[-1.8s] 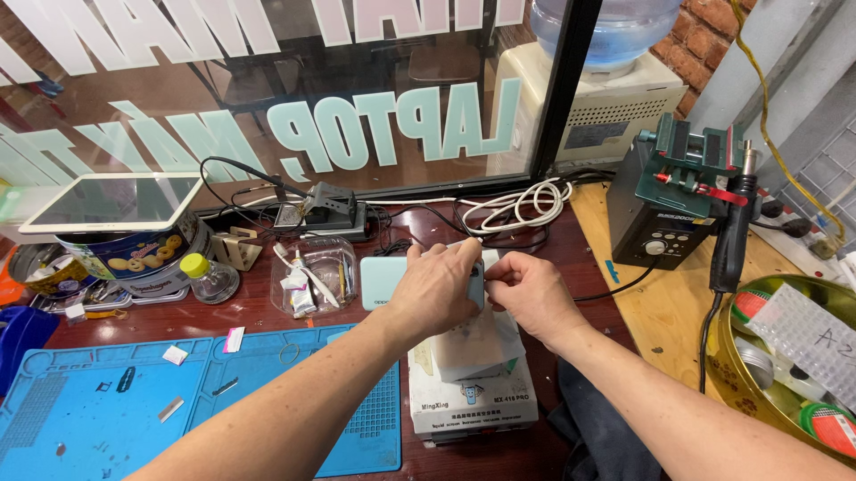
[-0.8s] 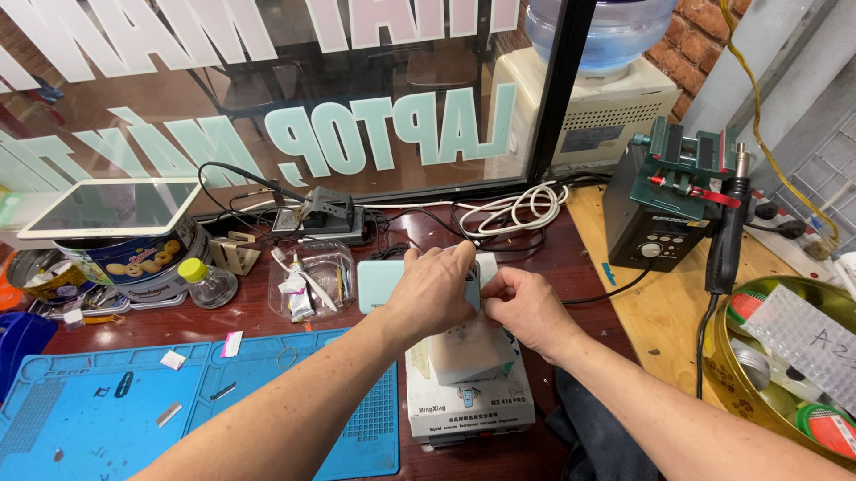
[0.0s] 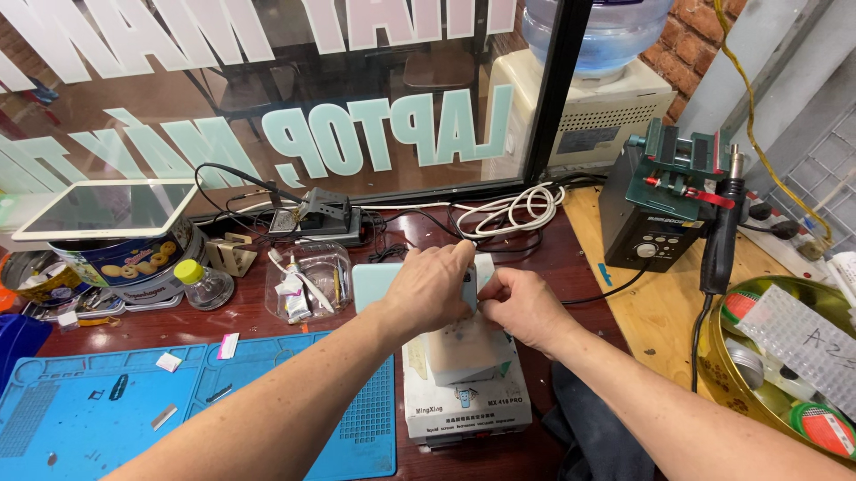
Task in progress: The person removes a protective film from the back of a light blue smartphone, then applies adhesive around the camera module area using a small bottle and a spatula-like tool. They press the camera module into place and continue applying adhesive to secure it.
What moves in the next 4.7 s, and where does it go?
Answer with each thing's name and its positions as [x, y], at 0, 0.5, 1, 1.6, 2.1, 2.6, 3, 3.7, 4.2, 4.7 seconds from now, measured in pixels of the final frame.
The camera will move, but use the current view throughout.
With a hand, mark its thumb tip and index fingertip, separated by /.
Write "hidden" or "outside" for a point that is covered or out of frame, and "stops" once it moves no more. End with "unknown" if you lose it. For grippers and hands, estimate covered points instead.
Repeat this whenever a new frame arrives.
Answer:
light blue smartphone: [413, 289] [420, 325] stops
small translucent dropper bottle: hidden [532, 314] [532, 314] [532, 314] [532, 314] [532, 314] [536, 312] [519, 277] [515, 276] [511, 276]
left hand: [465, 313]/[461, 269] [467, 313]/[437, 268] stops
right hand: [483, 306]/[480, 301] [528, 265]/[524, 266] [542, 299]/[547, 267] [483, 290]/[473, 284] [481, 289]/[473, 289] [530, 249]/[526, 248] [535, 323]/[541, 293] [510, 290]/[512, 265] [505, 292]/[504, 267] [502, 293]/[499, 267]

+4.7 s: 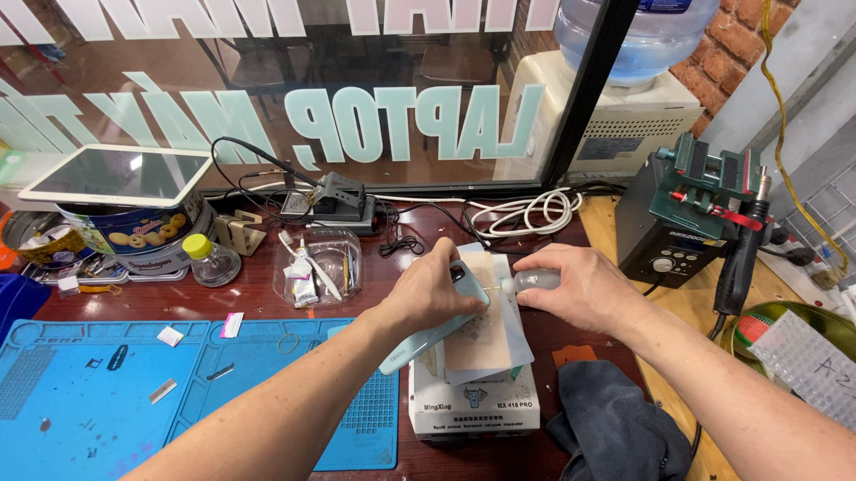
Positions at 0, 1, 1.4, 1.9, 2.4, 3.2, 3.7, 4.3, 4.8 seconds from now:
small translucent dropper bottle: [534, 281] [573, 265] [569, 310] [540, 321] [540, 321] [596, 283] [590, 278] stops
right hand: [522, 297]/[519, 271] [567, 254]/[562, 236] [565, 315]/[576, 297] [511, 283]/[505, 272] [564, 298]/[563, 298] [609, 276]/[596, 277] [608, 279]/[599, 281] [524, 290]/[517, 289] [505, 284]/[503, 287]

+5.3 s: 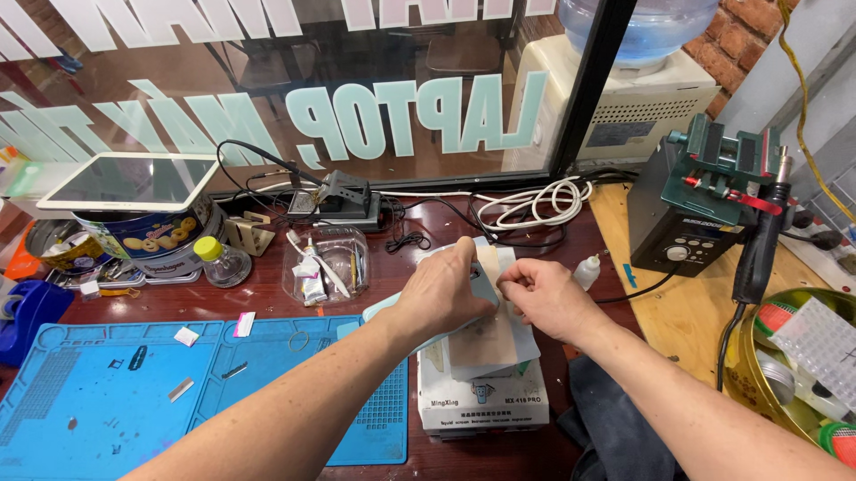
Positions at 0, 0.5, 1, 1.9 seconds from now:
light blue smartphone: [431, 305] [431, 304] [433, 303] [482, 257]
left hand: [491, 310]/[470, 265] [492, 313]/[472, 270] [492, 317]/[473, 270] [521, 237]/[470, 204]
right hand: [501, 286]/[500, 290] [506, 299]/[504, 301] [508, 304]/[505, 304] [519, 217]/[515, 219]

